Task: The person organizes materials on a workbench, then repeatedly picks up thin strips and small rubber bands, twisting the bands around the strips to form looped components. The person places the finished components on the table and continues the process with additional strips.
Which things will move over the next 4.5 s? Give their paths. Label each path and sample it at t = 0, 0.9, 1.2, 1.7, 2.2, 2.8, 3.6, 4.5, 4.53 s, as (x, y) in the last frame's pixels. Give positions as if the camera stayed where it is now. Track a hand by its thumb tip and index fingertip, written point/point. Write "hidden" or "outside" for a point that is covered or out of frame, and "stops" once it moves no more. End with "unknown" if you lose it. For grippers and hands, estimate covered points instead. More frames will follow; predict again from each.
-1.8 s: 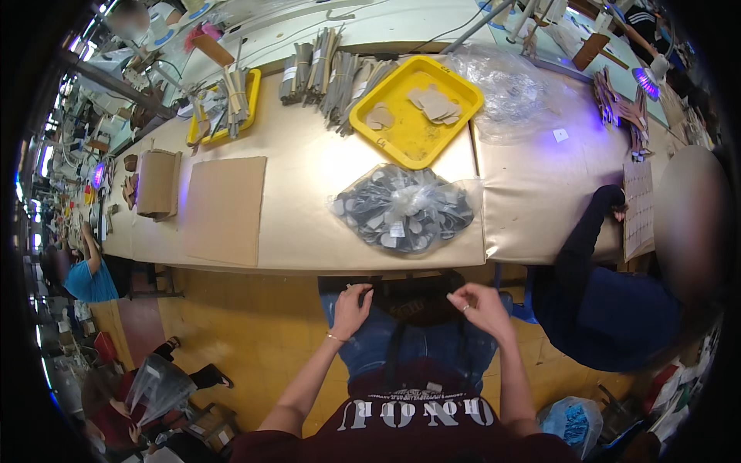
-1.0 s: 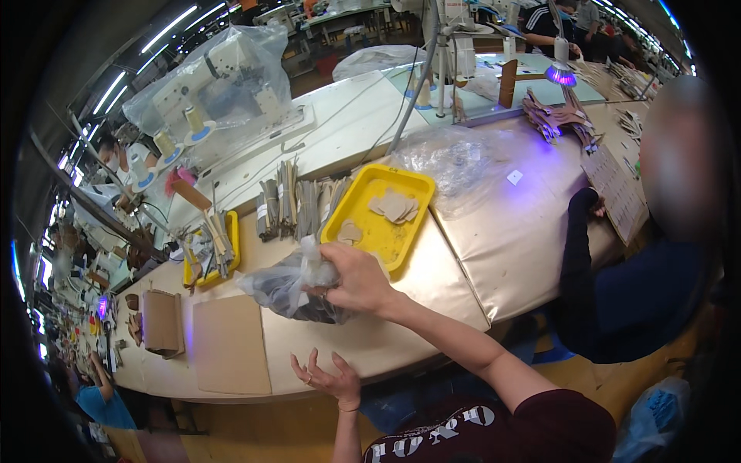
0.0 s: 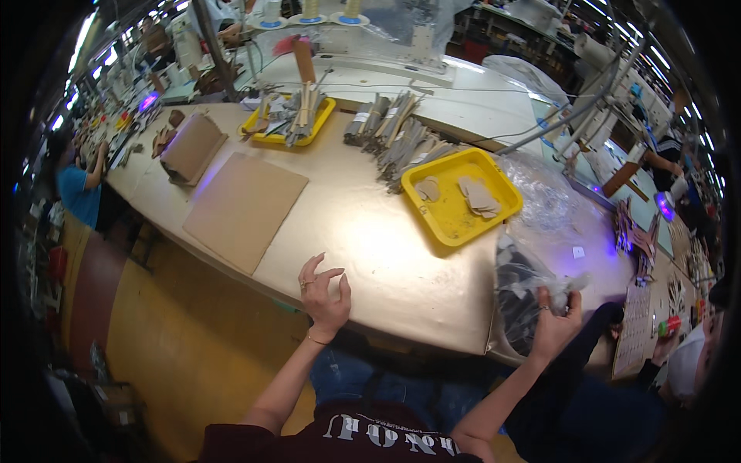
banded strip bundle with white label: (364, 120) (364, 120) (364, 120) (364, 120) (364, 120) (350, 131) (328, 188) stops
dark wooden stool: (387, 369) (387, 369) (387, 369) (387, 369) (387, 369) (387, 369) (387, 369) (374, 412) (369, 413)
left hand: (341, 279)/(339, 273) (358, 291)/(356, 285) (365, 298)/(363, 289) (364, 302)/(364, 295) (350, 208)/(344, 192) (351, 131)/(348, 139) (328, 252)/(330, 227) (352, 354)/(342, 357) (347, 356)/(337, 356)
right hand: (542, 288)/(562, 285) (385, 299)/(400, 276) (386, 299)/(401, 278) (384, 301)/(398, 280) (382, 300)/(396, 278) (381, 296)/(396, 276) (405, 312)/(416, 296) (437, 401)/(441, 406) (433, 404)/(437, 408)

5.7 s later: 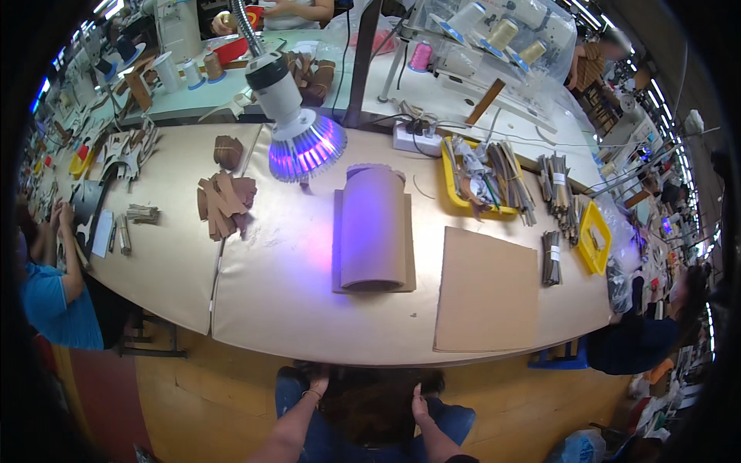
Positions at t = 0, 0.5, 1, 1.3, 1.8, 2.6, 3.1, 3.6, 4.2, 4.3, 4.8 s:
banded strip bundle with white label: (551, 257) (551, 257) (582, 304) (570, 385) (553, 388) (524, 397) (552, 364) (469, 299) (418, 285) (413, 298) (403, 269)
flat cardboard sheet: (487, 292) (487, 292) (498, 292) (502, 282) (536, 296) (581, 222) (591, 239) stops
left hand: (328, 361)/(321, 356) (392, 400)/(390, 384) (469, 350)/(463, 304) (504, 327)/(509, 291) (547, 323)/(568, 313) (600, 253)/(603, 246) (580, 315)/(585, 300) (479, 289)/(480, 287) (393, 285)/(412, 270) (396, 289)/(416, 275) (399, 261)/(410, 252)
right hand: (416, 384)/(416, 393) (548, 276)/(561, 272) (571, 309)/(572, 308) (560, 386)/(561, 384) (541, 391)/(544, 388) (521, 396)/(515, 393) (545, 369)/(546, 364) (459, 354)/(490, 306) (421, 326)/(429, 301) (438, 333)/(429, 308) (422, 328)/(444, 314)

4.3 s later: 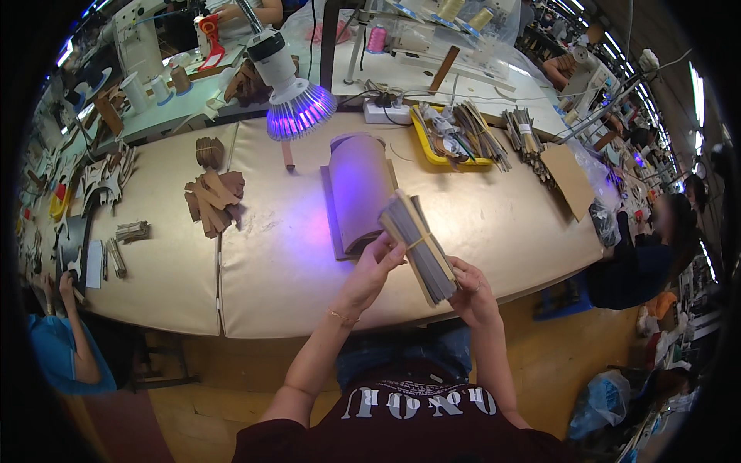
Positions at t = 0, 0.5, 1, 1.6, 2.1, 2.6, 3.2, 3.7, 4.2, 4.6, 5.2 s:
banded strip bundle with white label: (417, 247) (401, 220) (419, 231) (417, 245) (437, 251) (444, 250) (445, 258) (416, 226) (422, 224) (430, 231) (436, 251)
small bunch of gray strips: hidden hidden hidden hidden hidden hidden hidden (446, 259) (465, 237) stops
left hand: (400, 239)/(414, 226) (397, 212)/(403, 206) (438, 247)/(410, 214) (436, 250)/(437, 236) (450, 261)/(444, 247) (449, 281)/(431, 230) (448, 279)/(446, 239) (427, 237)/(425, 205) (424, 209)/(434, 202) (445, 228)/(433, 212) (462, 259)/(437, 226)
right hand: (448, 275)/(433, 255) (432, 269)/(449, 251) (432, 278)/(446, 252) (438, 284)/(450, 261) (440, 295)/(445, 284) (451, 290)/(440, 287) (462, 284)/(450, 294) (458, 280)/(457, 297) (472, 253)/(484, 254) (441, 270)/(453, 256) (447, 280)/(446, 288)

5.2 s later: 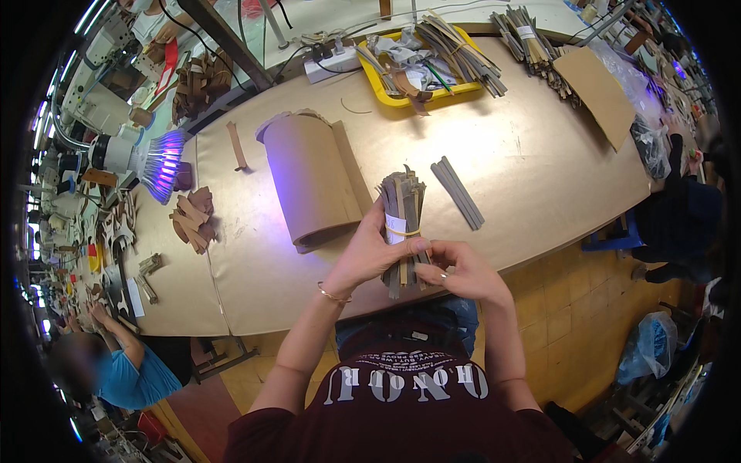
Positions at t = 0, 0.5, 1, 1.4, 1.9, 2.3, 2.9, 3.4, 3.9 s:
banded strip bundle with white label: (402, 228) (396, 225) (409, 232) (368, 196) (341, 178) (395, 207) (404, 213) (400, 160) (402, 156)
small bunch of gray and tan strips: hidden hidden hidden (475, 250) (519, 167) (482, 184) stops
a few thin gray strips: hidden hidden hidden hidden hidden hidden hidden (484, 232) (463, 181)
left hand: (428, 241)/(405, 193) (416, 223)/(391, 195) (409, 196)/(403, 195) (363, 148)/(365, 156) (326, 134)/(333, 141) (374, 161)/(397, 159) (410, 172)/(408, 170) (412, 119)/(392, 127) (362, 259)/(359, 250)
right hand: (413, 267)/(419, 273) (425, 271)/(428, 281) (442, 281)/(446, 296) (480, 275)/(477, 290) (516, 194)/(517, 210) (493, 204)/(511, 201) (420, 255)/(437, 262) (495, 260)/(505, 278) (476, 203)/(484, 199)

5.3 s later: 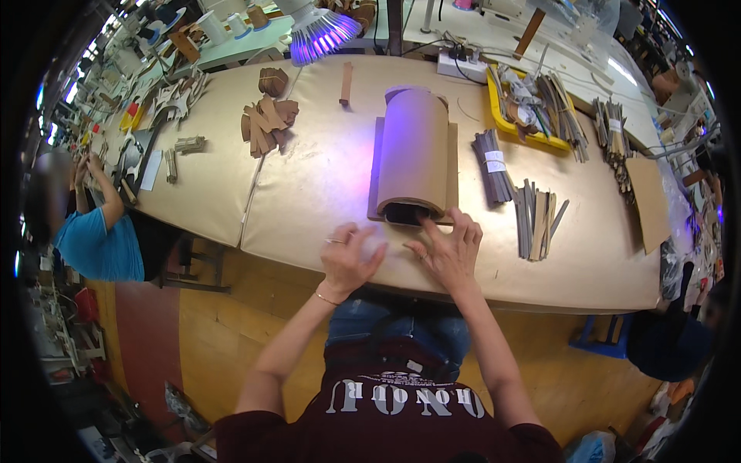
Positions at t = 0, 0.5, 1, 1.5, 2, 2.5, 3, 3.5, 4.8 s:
left hand: (379, 237)/(371, 222) (357, 228)/(355, 218) (359, 226)/(357, 218) (361, 224)/(359, 218) (361, 225)/(359, 217) (360, 223)/(358, 217) (359, 223)/(358, 216) (360, 222)/(358, 215) (452, 232)/(456, 212)
right hand: (409, 245)/(423, 218) (402, 242)/(422, 206) (402, 242)/(418, 204) (399, 240)/(421, 200) (396, 238)/(425, 197) (398, 236)/(422, 198) (397, 235)/(424, 195) (399, 236)/(422, 203) (521, 244)/(525, 248)

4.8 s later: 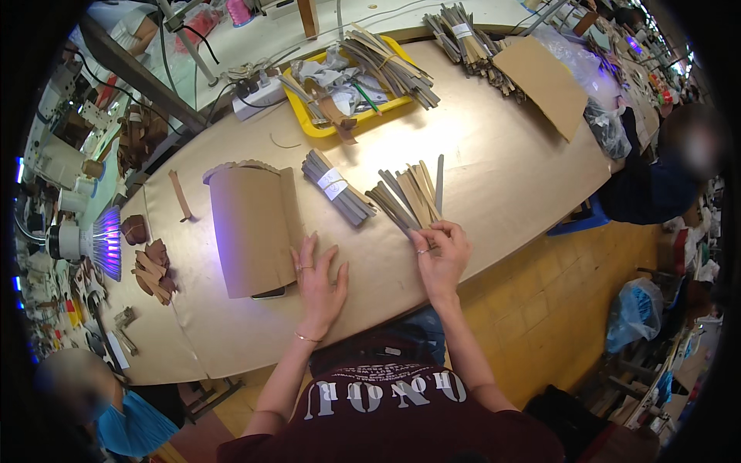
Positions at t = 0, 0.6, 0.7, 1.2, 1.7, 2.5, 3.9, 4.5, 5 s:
single thin gray strip: hidden (369, 272) (341, 262) (364, 287) (387, 307) (382, 305) (191, 282) (402, 341) (422, 267)
left hand: (343, 265)/(333, 247) (366, 278)/(361, 258) (371, 295)/(373, 284) (379, 317)/(388, 308) (380, 305)/(382, 299) (374, 311)/(375, 301) (162, 313)/(166, 301) (390, 334)/(393, 324) (401, 294)/(423, 271)
right hand: (415, 234)/(422, 233) (405, 280)/(414, 278) (410, 295)/(415, 289) (402, 317)/(399, 316) (397, 309)/(393, 309) (386, 307)/(383, 305) (349, 282)/(363, 258) (406, 338)/(398, 340) (433, 277)/(434, 284)

